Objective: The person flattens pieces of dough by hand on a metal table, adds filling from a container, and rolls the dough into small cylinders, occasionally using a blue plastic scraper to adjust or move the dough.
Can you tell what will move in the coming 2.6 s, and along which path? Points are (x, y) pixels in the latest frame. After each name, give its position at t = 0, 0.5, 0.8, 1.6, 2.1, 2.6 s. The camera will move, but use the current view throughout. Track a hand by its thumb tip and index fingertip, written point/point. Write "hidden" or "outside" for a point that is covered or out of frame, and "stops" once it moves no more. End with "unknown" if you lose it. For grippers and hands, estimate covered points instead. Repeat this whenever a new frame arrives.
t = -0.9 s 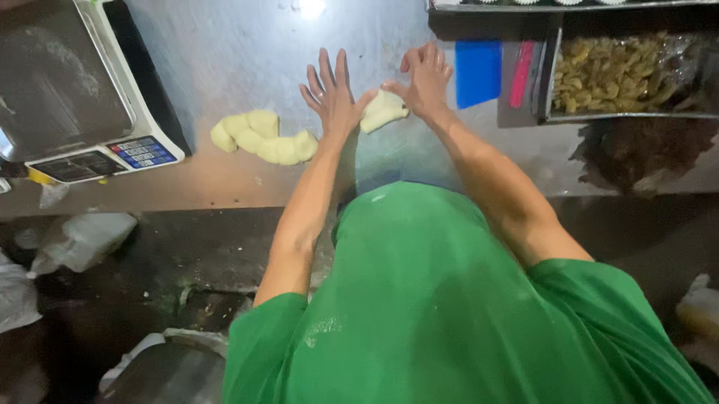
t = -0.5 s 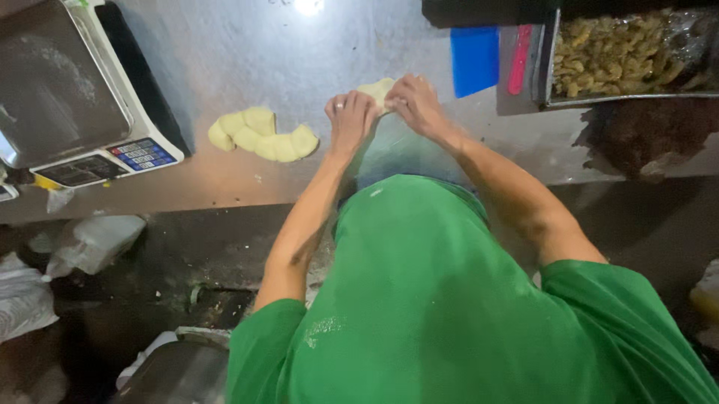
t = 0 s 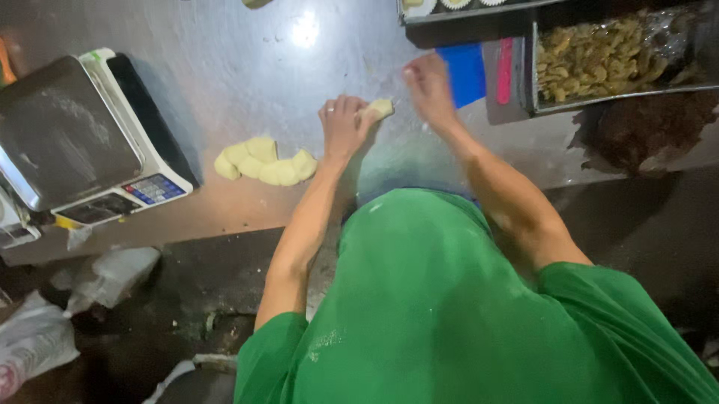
pale filled dough roll: (372, 111) (371, 99) (374, 110) (389, 103) (390, 96) (394, 92)
blue plastic scraper: (463, 74) (462, 76) (458, 87) (377, 118) (355, 134) (432, 74)
left hand: (372, 114)/(363, 107) (372, 92)/(370, 92) (378, 130)/(367, 100) (387, 121)/(359, 90) (385, 117)/(351, 92) (369, 120)/(361, 92)
right hand: (406, 73)/(408, 71) (446, 101)/(493, 53) (449, 92)/(483, 67) (410, 105)/(408, 67) (400, 118)/(396, 83) (470, 62)/(488, 19)

